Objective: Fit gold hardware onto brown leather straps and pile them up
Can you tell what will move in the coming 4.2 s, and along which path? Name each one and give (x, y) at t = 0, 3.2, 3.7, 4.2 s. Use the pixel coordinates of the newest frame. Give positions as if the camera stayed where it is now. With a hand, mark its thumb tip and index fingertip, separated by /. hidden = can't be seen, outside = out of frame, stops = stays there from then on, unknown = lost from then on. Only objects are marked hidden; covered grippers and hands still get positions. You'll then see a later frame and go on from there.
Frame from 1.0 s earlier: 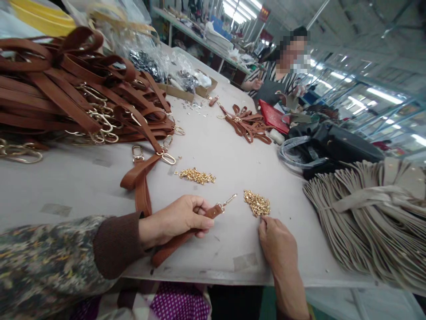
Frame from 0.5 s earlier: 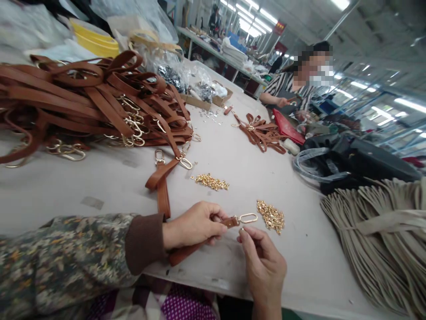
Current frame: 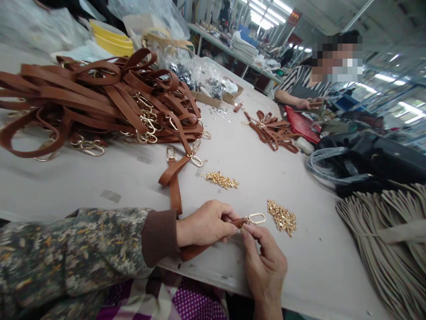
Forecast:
brown leather strap with gold clasp: (182, 136) (183, 138) (188, 145) (201, 171)
left hand: (239, 231)/(241, 230) (186, 143)/(189, 149) (219, 128)/(220, 134) (220, 157)/(225, 161)

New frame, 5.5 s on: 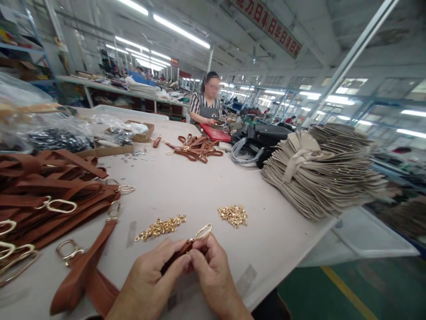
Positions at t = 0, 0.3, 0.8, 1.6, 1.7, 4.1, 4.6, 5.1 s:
brown leather strap with gold clasp: (174, 258) (179, 257) (182, 267) (188, 285) (187, 286) hidden hidden hidden
brown leather strap with gold clasp: (87, 262) (87, 262) (87, 262) (87, 262) (87, 262) outside (137, 257) (161, 258)
left hand: (194, 257)/(199, 249) (195, 255)/(194, 240) (197, 240)/(197, 235) (208, 258)/(209, 256) (207, 256)/(209, 255) outside/(14, 164) (155, 213)/(171, 218) (179, 231)/(186, 233)
right hand: (192, 250)/(193, 253) (205, 248)/(208, 248) (250, 225)/(244, 224) (216, 251)/(215, 254) (212, 255)/(211, 257) (204, 236)/(199, 234) (185, 227)/(182, 230) unknown

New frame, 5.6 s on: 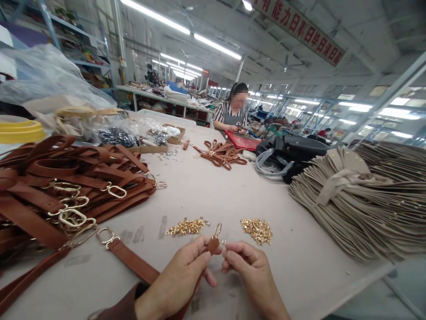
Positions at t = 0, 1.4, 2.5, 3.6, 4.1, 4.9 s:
brown leather strap with gold clasp: (202, 267) (209, 278) (202, 284) (218, 313) outside outside
left hand: (216, 254)/(223, 255) (227, 264)/(228, 250) (221, 264)/(225, 271) (234, 284)/(235, 291) (244, 299)/(250, 293) (238, 302)/(245, 287)
right hand: (226, 250)/(224, 249) (253, 257)/(252, 254) (228, 272)/(220, 270) (236, 280)/(227, 280) (245, 286)/(240, 296) (262, 301)/(255, 298)

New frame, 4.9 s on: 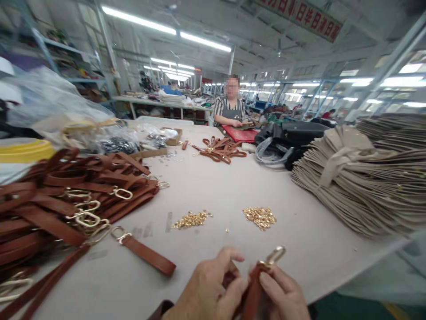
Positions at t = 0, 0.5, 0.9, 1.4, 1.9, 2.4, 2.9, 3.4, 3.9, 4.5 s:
brown leather strap with gold clasp: (254, 292) outside hidden hidden hidden hidden hidden hidden hidden hidden
brown leather strap with gold clasp: (148, 254) (148, 254) (143, 251) (134, 243) (204, 253) (210, 262) (219, 258) (205, 250) (202, 256) (200, 265)
right hand: (263, 275)/(257, 275) outside unknown

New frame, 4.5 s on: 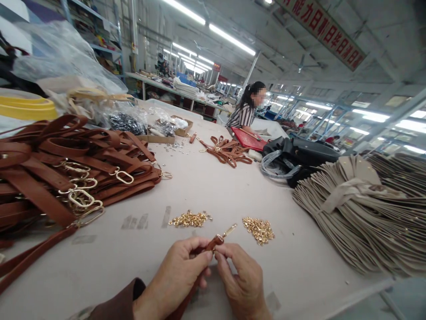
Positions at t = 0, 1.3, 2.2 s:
brown leather strap with gold clasp: (196, 276) (195, 295) (192, 299)
left hand: (217, 252)/(221, 250) (221, 255)/(225, 263) (220, 256)/(226, 265)
right hand: (222, 255)/(213, 251) (224, 257)/(219, 262) (223, 263)/(217, 257)

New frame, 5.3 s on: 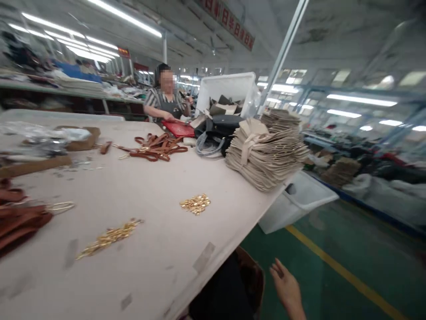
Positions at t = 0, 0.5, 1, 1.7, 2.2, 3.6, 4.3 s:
brown leather strap with gold clasp: hidden hidden outside (83, 285) (103, 273) (108, 291) (97, 316)

